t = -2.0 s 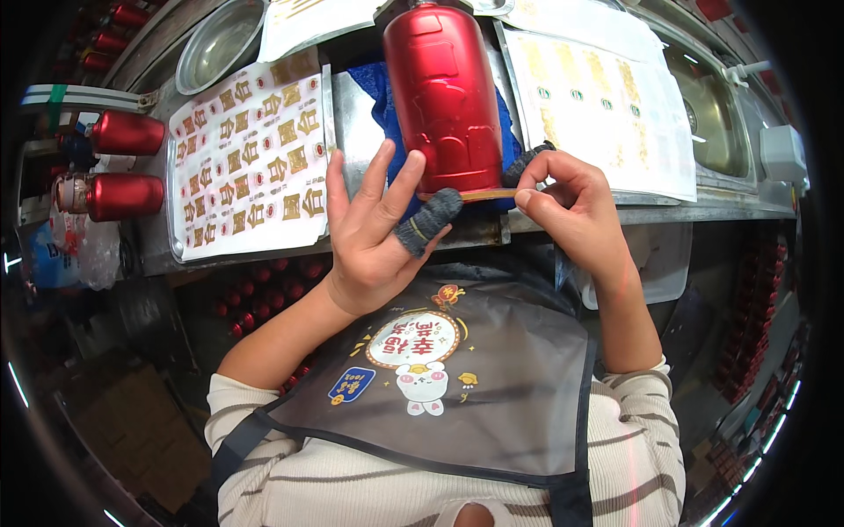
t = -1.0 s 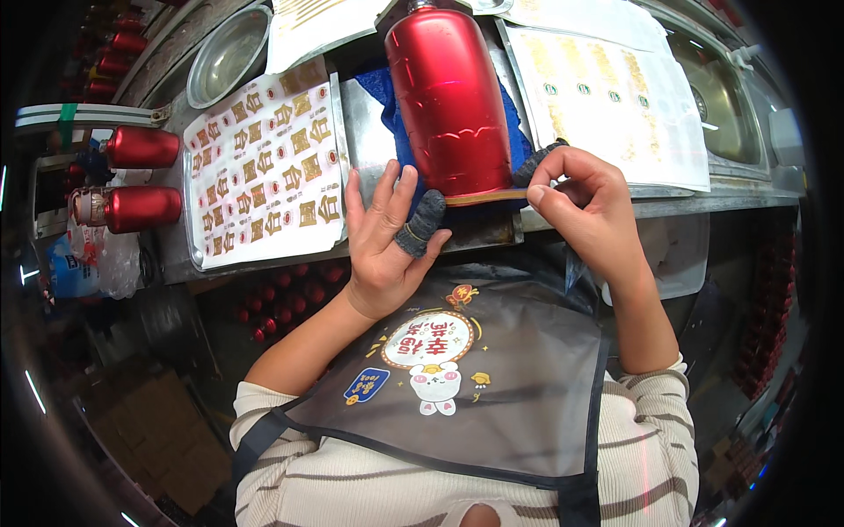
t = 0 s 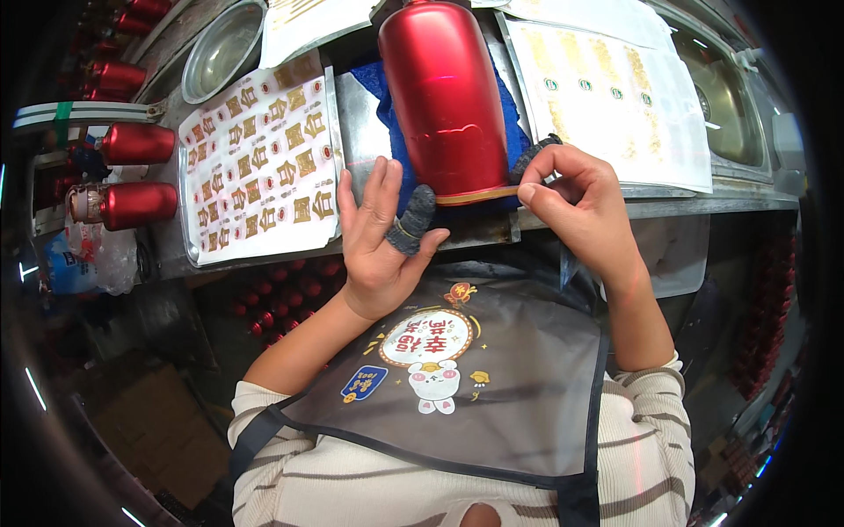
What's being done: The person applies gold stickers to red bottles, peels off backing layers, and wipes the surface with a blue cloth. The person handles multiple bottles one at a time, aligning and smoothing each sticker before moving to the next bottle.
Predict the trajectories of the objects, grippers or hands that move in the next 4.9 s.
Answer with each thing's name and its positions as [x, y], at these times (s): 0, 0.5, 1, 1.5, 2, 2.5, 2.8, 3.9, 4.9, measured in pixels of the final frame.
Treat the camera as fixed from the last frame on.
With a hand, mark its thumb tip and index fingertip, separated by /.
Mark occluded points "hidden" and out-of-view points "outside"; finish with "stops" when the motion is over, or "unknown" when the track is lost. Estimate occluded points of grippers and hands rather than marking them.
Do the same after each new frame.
small blue squeegee: [567, 267] [566, 261] [562, 268] [566, 259] [560, 273] [560, 263] [550, 264] [512, 274] hidden
left hand: [439, 234]/[425, 197] [469, 208]/[488, 181] [431, 233]/[421, 202] [476, 211]/[493, 185] [430, 233]/[420, 202] [445, 215]/[479, 195] [463, 203]/[444, 139] [438, 227]/[439, 207] [414, 230]/[420, 203]
right hand: [523, 193]/[531, 194] [524, 186]/[528, 187] [521, 193]/[526, 194] [522, 186]/[527, 190] [515, 195]/[523, 198] [518, 189]/[525, 193] [516, 191]/[520, 189] [487, 185]/[504, 161] [463, 192]/[497, 164]

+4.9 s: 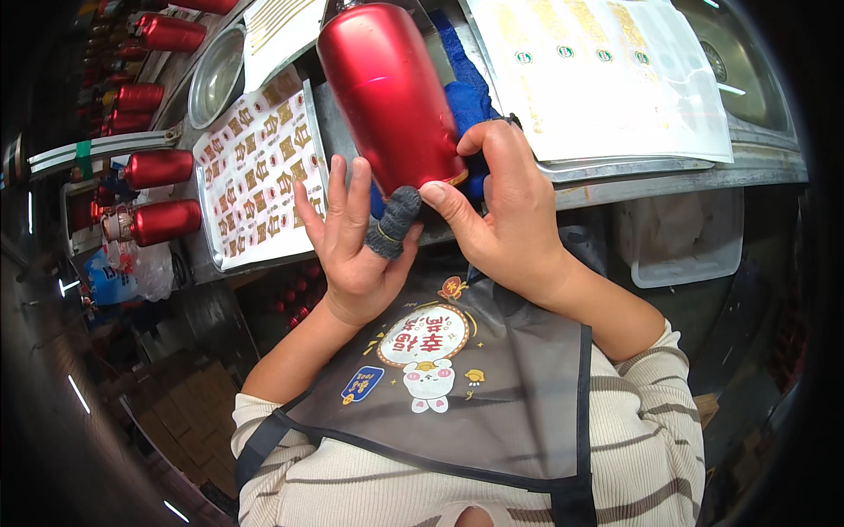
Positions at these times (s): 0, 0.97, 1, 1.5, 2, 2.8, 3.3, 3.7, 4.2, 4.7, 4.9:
red bottle: [390, 99] [394, 86] [395, 83] [403, 78] [406, 65] [405, 47] [377, 52] [395, 66] [397, 98] stops
thin gold strip sticker: [451, 180] [427, 182] [425, 183] hidden hidden hidden hidden hidden [429, 187] stops
small blue squeegee: hidden hidden hidden hidden hidden hidden hidden hidden hidden [610, 250] [642, 268]
left hand: [405, 227]/[402, 200] [421, 192]/[400, 134] [421, 191]/[399, 133] [364, 228]/[329, 100] [351, 185]/[349, 49] [356, 143]/[342, 46] [279, 126]/[305, 63] [342, 131]/[343, 106] [211, 166]/[241, 83] [283, 205]/[261, 140] [386, 217]/[324, 123]
right hand: [432, 186]/[467, 152] [472, 229]/[461, 190] [468, 231]/[456, 192] [386, 207]/[391, 170] [367, 188]/[386, 167] [361, 160]/[362, 124] [338, 170]/[365, 127] [382, 179]/[412, 177] [586, 204]/[593, 208] [604, 206]/[600, 190] [627, 217]/[635, 208]

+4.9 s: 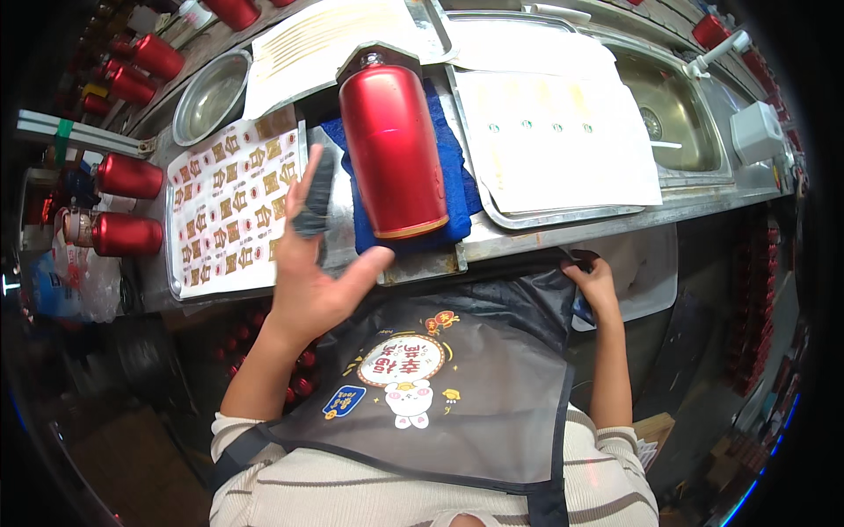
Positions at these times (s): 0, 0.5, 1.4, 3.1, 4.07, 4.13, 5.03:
small blue squeegee: [582, 310] [547, 288] [519, 88] [479, 224] [506, 176] [523, 135] [369, 60]
gold square seal sticker with script: [476, 48] [476, 48] [479, 53] [392, 132] stops
left hand: [369, 254]/[331, 159] [434, 220]/[391, 131] [419, 237]/[352, 138] [395, 159]/[375, 134] [396, 160]/[368, 118] [398, 167]/[368, 121] [353, 162]/[369, 116]
right hand: [566, 266]/[573, 258] [526, 227]/[524, 199] [494, 47]/[494, 33] [425, 143]/[448, 110] [477, 102]/[476, 103] [512, 83]/[498, 95] [389, 110]/[362, 89]

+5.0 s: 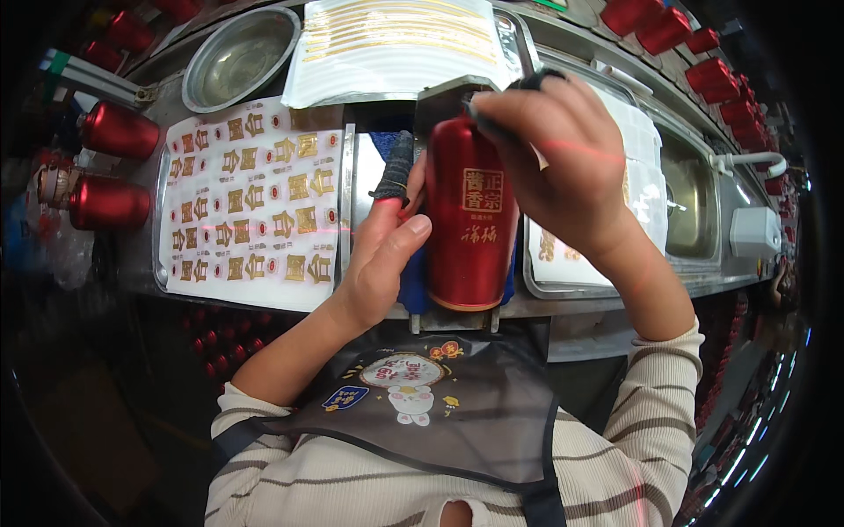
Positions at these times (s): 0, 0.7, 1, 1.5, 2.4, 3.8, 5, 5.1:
small blue squeegee: [485, 121] [456, 311] [506, 257] [525, 301] [574, 289] [586, 273] [582, 280] [581, 282]
left hand: [426, 219]/[439, 155] [433, 310]/[398, 179] [486, 287]/[445, 174] [488, 308]/[484, 206] [188, 146]/[171, 127] [177, 148]/[168, 138] [161, 205]/[161, 181] [161, 202]/[160, 177]
right hand: [484, 182]/[474, 159] [513, 223]/[516, 206] [534, 254]/[551, 221] [505, 253]/[526, 215] [560, 220]/[562, 198] [580, 197]/[578, 180] [574, 206]/[574, 185] [575, 204]/[574, 184]

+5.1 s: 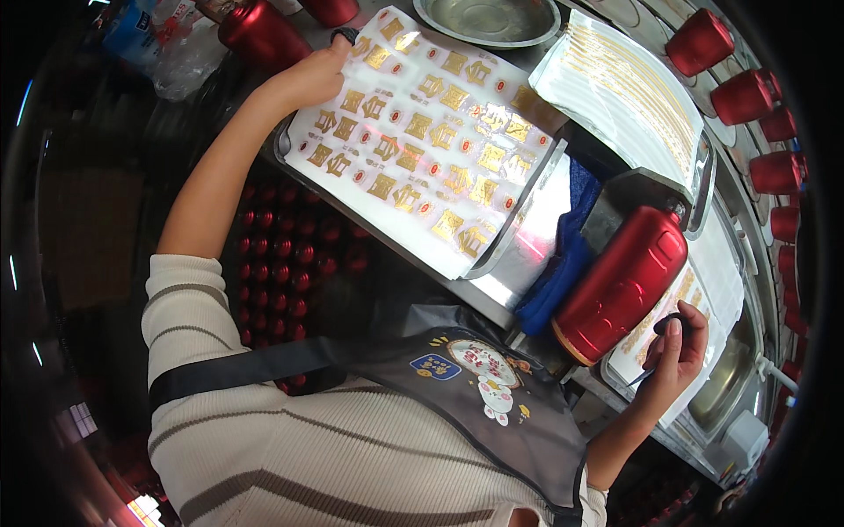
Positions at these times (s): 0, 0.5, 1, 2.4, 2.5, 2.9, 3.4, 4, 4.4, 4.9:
left hand: [328, 75]/[338, 53] [324, 68]/[344, 45] [319, 75]/[334, 58] [502, 12]/[493, 16] [515, 11]/[514, 24] [407, 120]/[386, 136] outside [419, 108]/[414, 95] [403, 122]/[396, 106] [367, 33]/[357, 21]

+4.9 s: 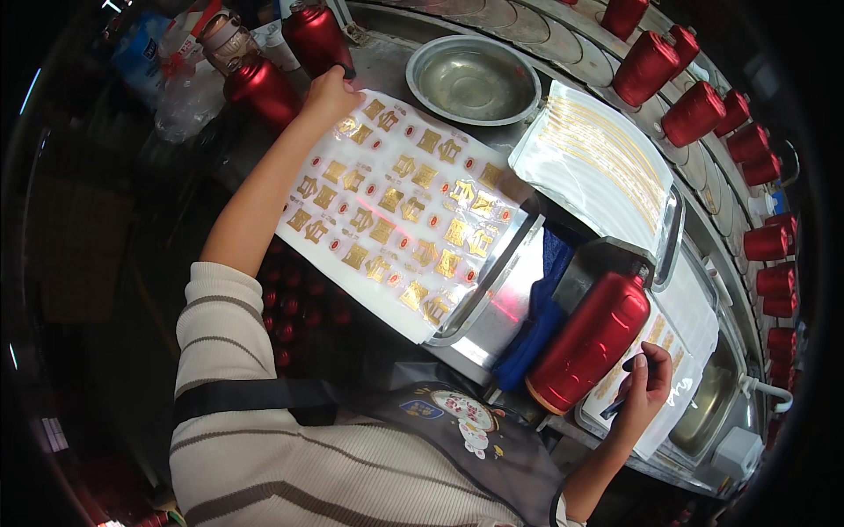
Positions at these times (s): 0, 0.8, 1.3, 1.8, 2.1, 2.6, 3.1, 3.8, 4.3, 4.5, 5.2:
small blue squeegee: [613, 408] [612, 407] [612, 406] [610, 412] [606, 418] [573, 406] [583, 416] [584, 408] [613, 381] stops
gold two-character sticker with red emblem: [381, 115] [371, 112] [413, 61] [456, 89] [459, 89] [594, 298] [599, 336] [589, 330] [595, 331] stops
left hand: [357, 96]/[348, 83] [347, 88]/[341, 79] [398, 44]/[387, 46] [441, 59]/[438, 52] [443, 53]/[433, 46] [569, 241]/[589, 232] [636, 303]/[639, 288] [583, 321]/[580, 249] [577, 356]/[576, 282] stops
right hand: [637, 359]/[642, 348] [636, 358]/[641, 348] [636, 358]/[640, 348] [636, 365]/[640, 357] [630, 370]/[639, 357] [548, 393]/[614, 344] [598, 367]/[626, 325] [596, 364]/[641, 318] [585, 359]/[624, 307] [584, 358]/[623, 308] [587, 357]/[632, 304]

